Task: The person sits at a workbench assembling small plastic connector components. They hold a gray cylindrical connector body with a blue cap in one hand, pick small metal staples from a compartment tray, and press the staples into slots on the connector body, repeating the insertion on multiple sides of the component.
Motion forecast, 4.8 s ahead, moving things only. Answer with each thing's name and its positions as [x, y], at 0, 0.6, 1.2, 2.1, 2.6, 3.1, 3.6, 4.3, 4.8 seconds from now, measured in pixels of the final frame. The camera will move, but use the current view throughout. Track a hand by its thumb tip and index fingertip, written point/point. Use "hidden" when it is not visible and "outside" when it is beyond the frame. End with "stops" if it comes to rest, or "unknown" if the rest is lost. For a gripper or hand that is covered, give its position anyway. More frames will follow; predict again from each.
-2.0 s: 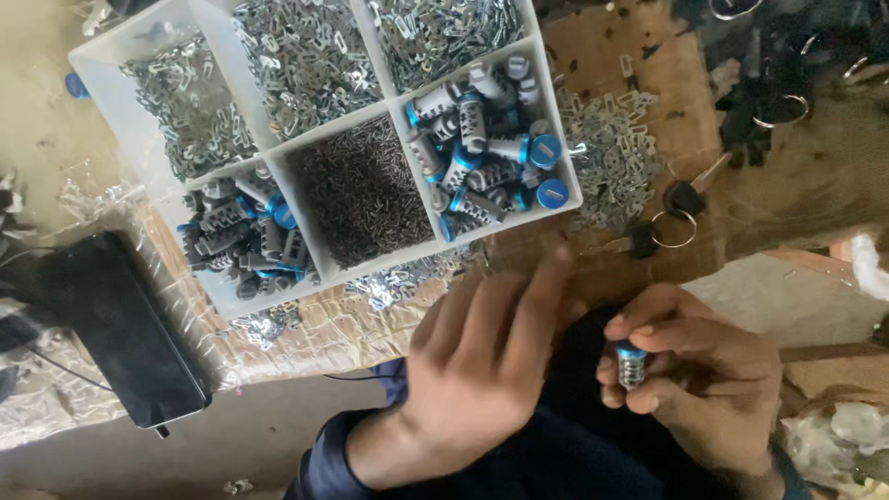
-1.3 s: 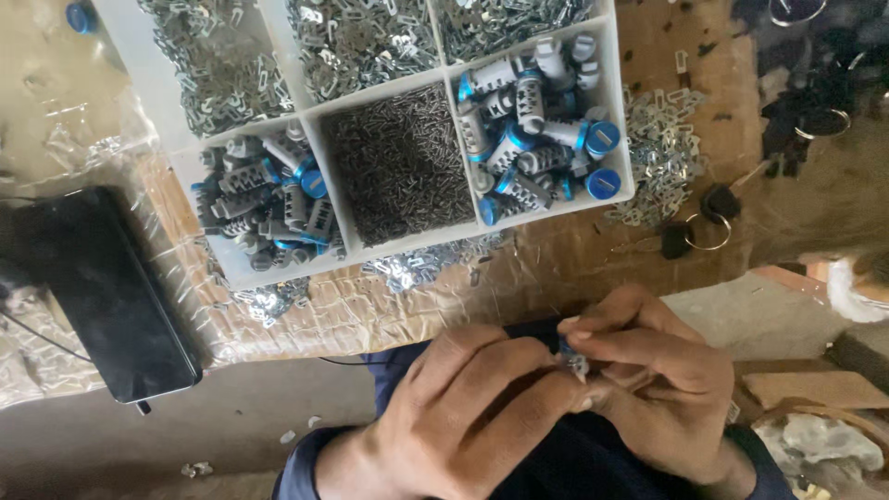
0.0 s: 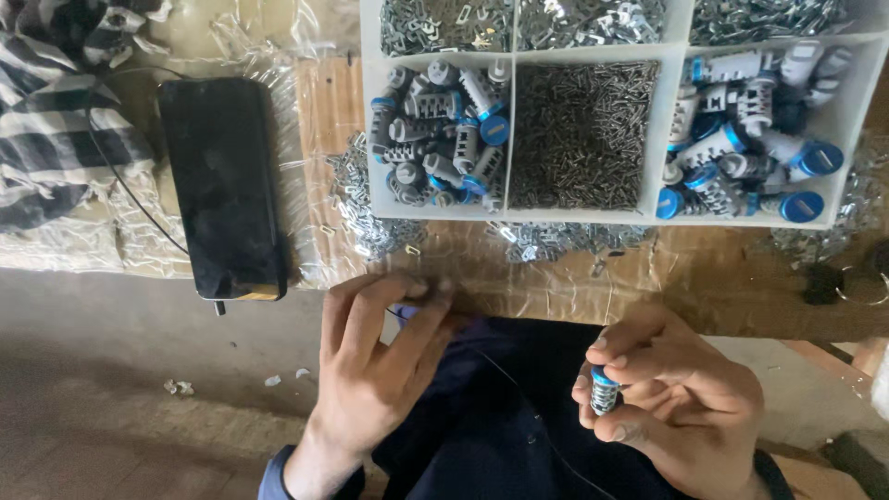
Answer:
gray cylinder with blue cap: [604, 392] [576, 368] [711, 410] [626, 382] [757, 394] [860, 370] [628, 300] [639, 308] [634, 309]
black-headed keys on a ring: [854, 281] [854, 281] [854, 281] [854, 281] [854, 281] [864, 278] [489, 419] [613, 364] [651, 371]
left hand: [454, 326]/[445, 285] [574, 379]/[585, 376] [716, 353]/[783, 304] [634, 428]/[671, 411] [790, 395]/[841, 342] [799, 325]/[813, 304] [554, 422]/[545, 398] [623, 351]/[633, 338] [637, 329]/[653, 323]
right hand: [603, 420]/[613, 372] [571, 392]/[588, 339] [715, 439]/[732, 386] [632, 408]/[642, 360] [754, 398]/[794, 364] [856, 403]/[872, 397] [637, 326]/[650, 313] [643, 329]/[672, 303] [651, 341]/[663, 306]

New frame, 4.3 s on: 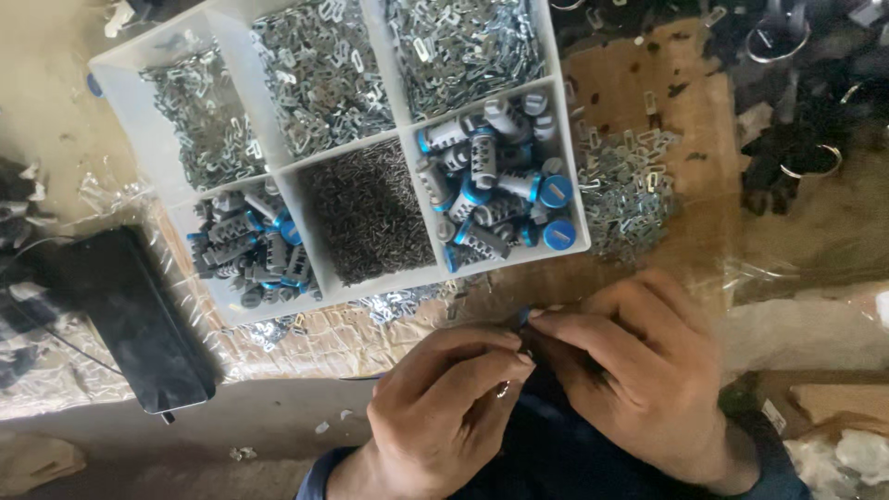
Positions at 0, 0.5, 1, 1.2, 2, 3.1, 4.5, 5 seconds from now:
gray cylinder with blue cap: [528, 322] [525, 323] [526, 311] [526, 314] [525, 316] [560, 361] [504, 422] hidden
black-headed keys on a ring: [503, 387] [530, 389] [500, 371] [508, 369] [509, 371] [455, 440] hidden hidden
left hand: [523, 367]/[515, 358] [524, 346]/[526, 341] [527, 352]/[512, 343] [528, 344]/[520, 338] [535, 356]/[525, 346] [459, 446]/[467, 421] [541, 490]/[509, 379] unknown
right hand: [544, 338]/[547, 313] [555, 348]/[541, 318] [545, 330]/[540, 307] [543, 336]/[538, 308] [541, 335]/[540, 307] [549, 362]/[571, 333] [504, 432]/[529, 402] [554, 181]/[582, 120]

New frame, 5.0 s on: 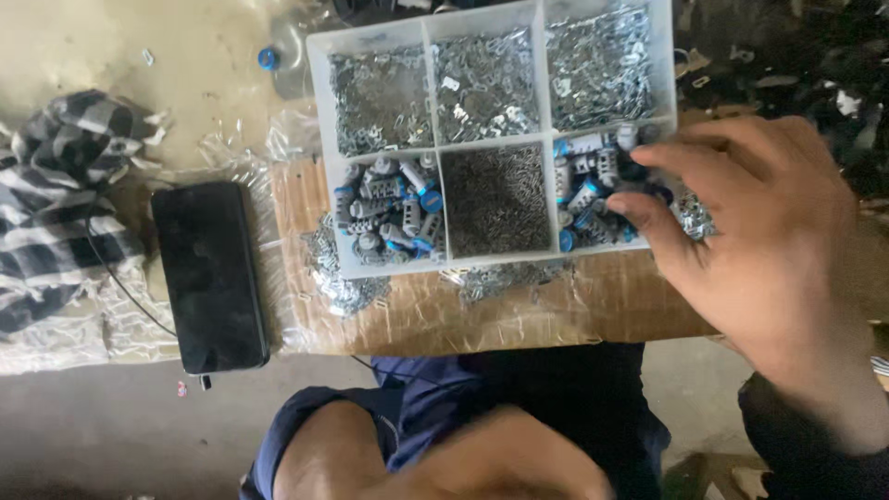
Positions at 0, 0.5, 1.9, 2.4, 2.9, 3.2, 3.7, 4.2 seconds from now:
gray cylinder with blue cap: hidden [708, 176] [553, 209] [549, 211] [542, 214] [588, 164] [563, 199] [569, 192]
right hand: [624, 211]/[657, 168] [715, 177]/[724, 125] [565, 228]/[565, 179] [554, 236]/[557, 184] [553, 236]/[558, 194] [579, 200]/[593, 127] [569, 224]/[580, 163] [572, 208]/[588, 152]

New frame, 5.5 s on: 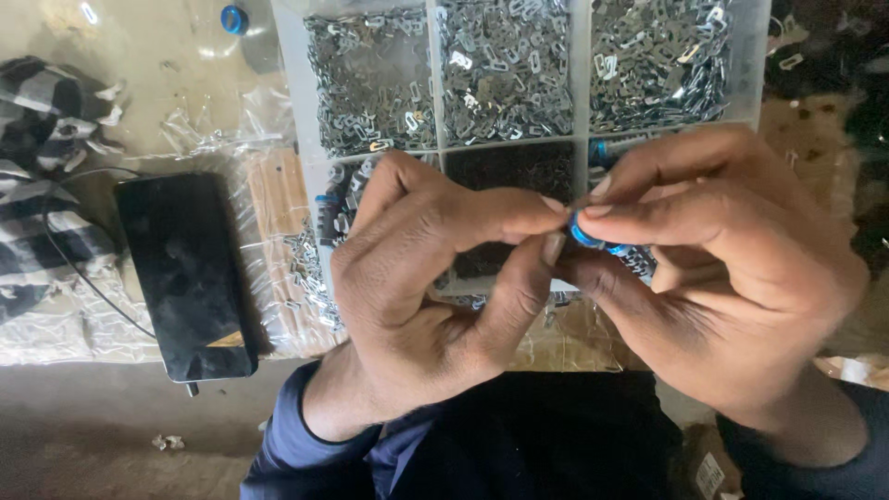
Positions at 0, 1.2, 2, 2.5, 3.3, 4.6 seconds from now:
gray cylinder with blue cap: [583, 233] [561, 241] [609, 197] [592, 225] [598, 221] [579, 228]
left hand: [547, 245]/[541, 215] [553, 268]/[525, 221] [551, 197]/[530, 188] [574, 254]/[550, 229] [562, 244]/[540, 223] [528, 270]/[517, 258]
right hand: [577, 252]/[596, 207] [573, 258]/[581, 207] [602, 222]/[635, 159] [590, 246]/[612, 209] [599, 238]/[620, 186] [593, 248]/[607, 208]

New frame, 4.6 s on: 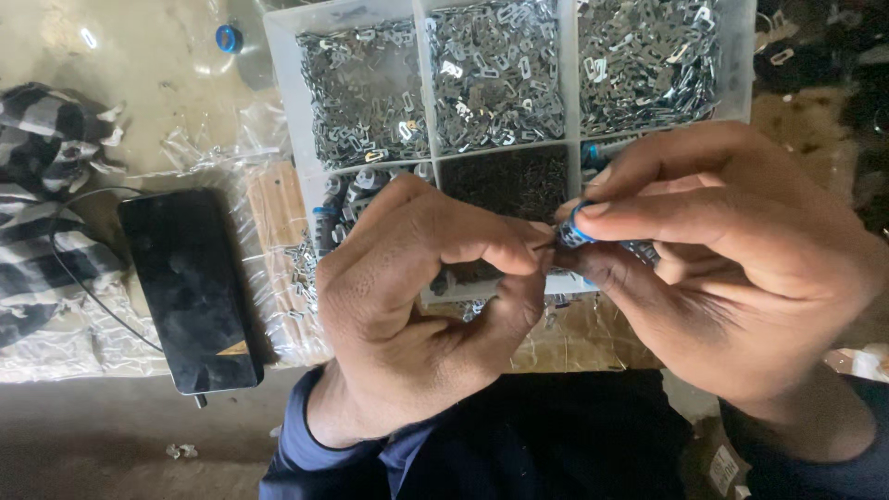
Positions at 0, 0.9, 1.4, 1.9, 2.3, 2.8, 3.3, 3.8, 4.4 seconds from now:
gray cylinder with blue cap: [574, 229] [811, 297] [703, 449] [674, 407] [749, 407] outside [861, 361] [540, 461] [557, 418]
black-headed keys on a ring: hidden hidden hidden hidden [557, 491] [817, 307] [764, 317] stops
left hand: [525, 273]/[513, 261] outside [753, 113]/[726, 109] unknown
right hand: [588, 249]/[600, 209] [761, 347]/[841, 286] [681, 479]/[726, 438] [656, 438]/[693, 405] [719, 438]/[773, 403] [873, 386]/outside [814, 386]/outside [538, 490]/[543, 436] [547, 453]/[559, 387]

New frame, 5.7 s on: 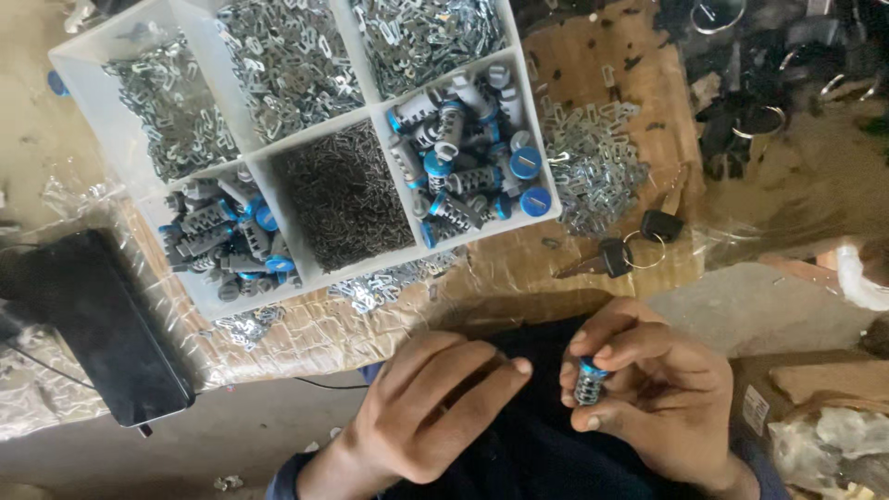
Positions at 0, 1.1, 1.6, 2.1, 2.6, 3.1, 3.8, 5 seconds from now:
gray cylinder with blue cap: [589, 382] [463, 407] [523, 380] [596, 373] [593, 372] [496, 392] [553, 392] [650, 358]
left hand: [509, 373]/[507, 360] [345, 382]/[325, 342] [503, 399]/[486, 399] [525, 358]/[534, 327] [456, 349]/[454, 339] [487, 403]/[464, 400] [444, 352]/[439, 328] [577, 304]/[561, 226]
right hand: [577, 415]/[600, 362] [469, 438]/[460, 379] [528, 412]/[523, 360] [582, 404]/[593, 348] [582, 406]/[602, 339] [502, 421]/[497, 369] [549, 422]/[550, 356] [640, 386]/[656, 331]

